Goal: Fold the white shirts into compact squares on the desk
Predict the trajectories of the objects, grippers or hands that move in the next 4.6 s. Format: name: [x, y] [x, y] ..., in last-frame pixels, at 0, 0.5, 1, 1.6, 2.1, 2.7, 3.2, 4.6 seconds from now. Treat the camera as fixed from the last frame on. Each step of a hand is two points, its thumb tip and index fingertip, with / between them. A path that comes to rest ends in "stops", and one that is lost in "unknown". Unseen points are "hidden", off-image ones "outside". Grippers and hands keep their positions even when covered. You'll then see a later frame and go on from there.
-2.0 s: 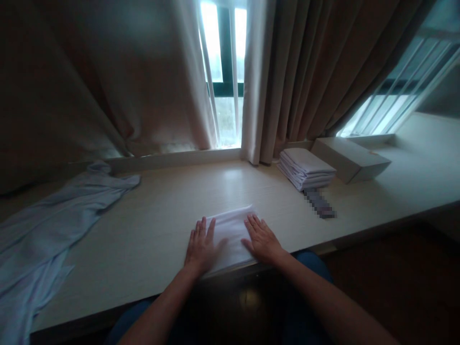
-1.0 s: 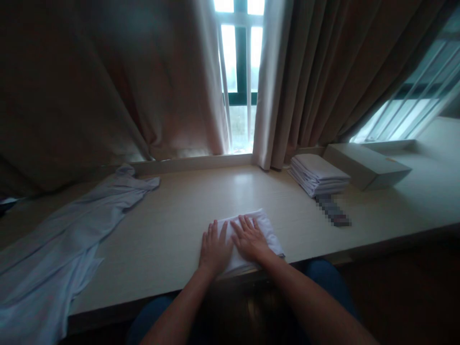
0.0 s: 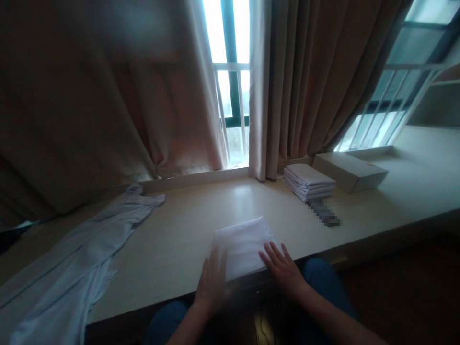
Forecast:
white shirt: [243, 248] [245, 259] [246, 249] [245, 243] [243, 246] [241, 240] stops
left hand: [231, 280]/[228, 252] [209, 293]/[226, 274] [216, 230]/[215, 227] [244, 244]/[238, 232] [239, 247]/[232, 233] [237, 242]/[231, 228] [235, 239]/[228, 227] [231, 240]/[224, 229]
right hand: [271, 271]/[260, 252] [282, 271]/[272, 264] [265, 218]/[267, 222] [252, 232]/[256, 218] [248, 234]/[252, 220] unknown

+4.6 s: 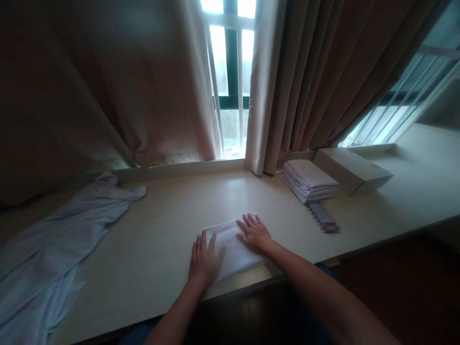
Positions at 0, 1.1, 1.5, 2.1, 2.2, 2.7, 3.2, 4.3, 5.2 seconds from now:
white shirt: [231, 247] [232, 249] [236, 248] [235, 243] [234, 243] [236, 244] [235, 249] [232, 249] [231, 257]
left hand: [222, 248]/[215, 234] [222, 272]/[219, 251] [223, 277]/[218, 253] [209, 275]/[219, 253] [207, 276]/[219, 253] [204, 278]/[219, 253] [229, 274]/[232, 252] [229, 252]/[220, 236] [230, 256]/[223, 240]

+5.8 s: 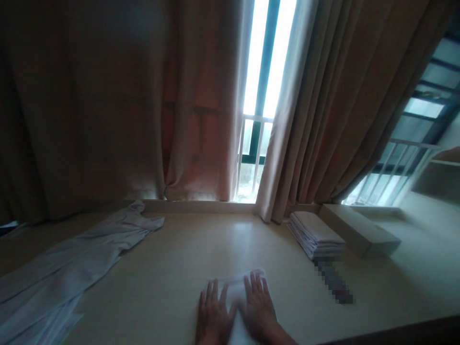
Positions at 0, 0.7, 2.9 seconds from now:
white shirt: [237, 307] [240, 315] outside
left hand: [234, 301]/[226, 284] [217, 307]/[216, 288] outside
right hand: [240, 300]/[245, 277] [270, 343]/[266, 316] unknown

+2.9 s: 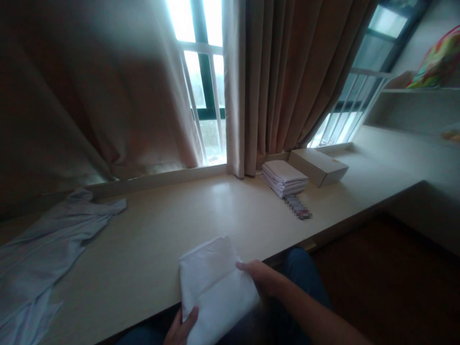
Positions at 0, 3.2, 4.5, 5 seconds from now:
white shirt: [216, 287] [286, 170] stops
white shirt: [40, 259] [40, 259] hidden [174, 280]
left hand: [196, 304]/[193, 302] [83, 300]/[73, 293] unknown

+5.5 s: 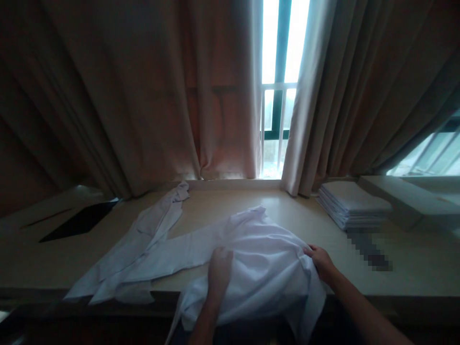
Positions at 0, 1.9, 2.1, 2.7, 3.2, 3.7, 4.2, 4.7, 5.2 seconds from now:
white shirt: [259, 268] [292, 269] [291, 267] [293, 267] [271, 266] [280, 268] [271, 269] [269, 263] [272, 251]
left hand: [232, 252]/[228, 248] [250, 267]/[247, 271] [232, 257]/[231, 257] [183, 223]/[181, 221] [232, 253]/[232, 246] [242, 263]/[239, 250] [233, 236]/[230, 230] [239, 227]/[237, 227] [235, 210]/[236, 206]
right hand: [301, 250]/[298, 248] [332, 255]/[321, 255] [333, 269]/[323, 259] [349, 232]/[344, 228] [305, 287]/[306, 274] [393, 269]/[386, 269] [300, 245]/[295, 241] [296, 229]/[297, 230] [300, 208]/[299, 208]

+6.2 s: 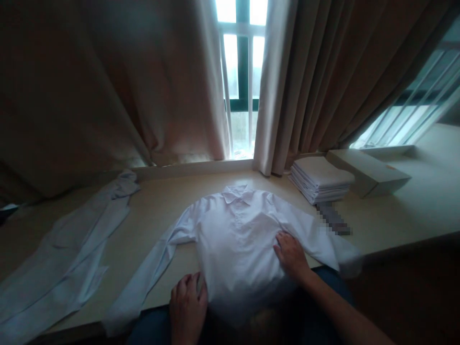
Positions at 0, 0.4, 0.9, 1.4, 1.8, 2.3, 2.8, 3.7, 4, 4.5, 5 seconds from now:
white shirt: [243, 247] [248, 251] [249, 254] [245, 267] [244, 259] [247, 261] [244, 264] [238, 253] stops
left hand: [203, 285]/[200, 276] [226, 284]/[225, 284] [247, 315]/[249, 309] [190, 318]/[192, 308] [193, 323]/[191, 328] [188, 303]/[188, 308] unknown
right hand: [277, 246]/[275, 236] [272, 238]/[272, 226] [272, 237]/[272, 226] [272, 236]/[273, 224] [278, 238]/[275, 229] [287, 234]/[286, 225] [283, 241]/[281, 231] [251, 226]/[250, 222] [250, 212]/[253, 202] [248, 212]/[249, 206] [248, 214]/[251, 212]

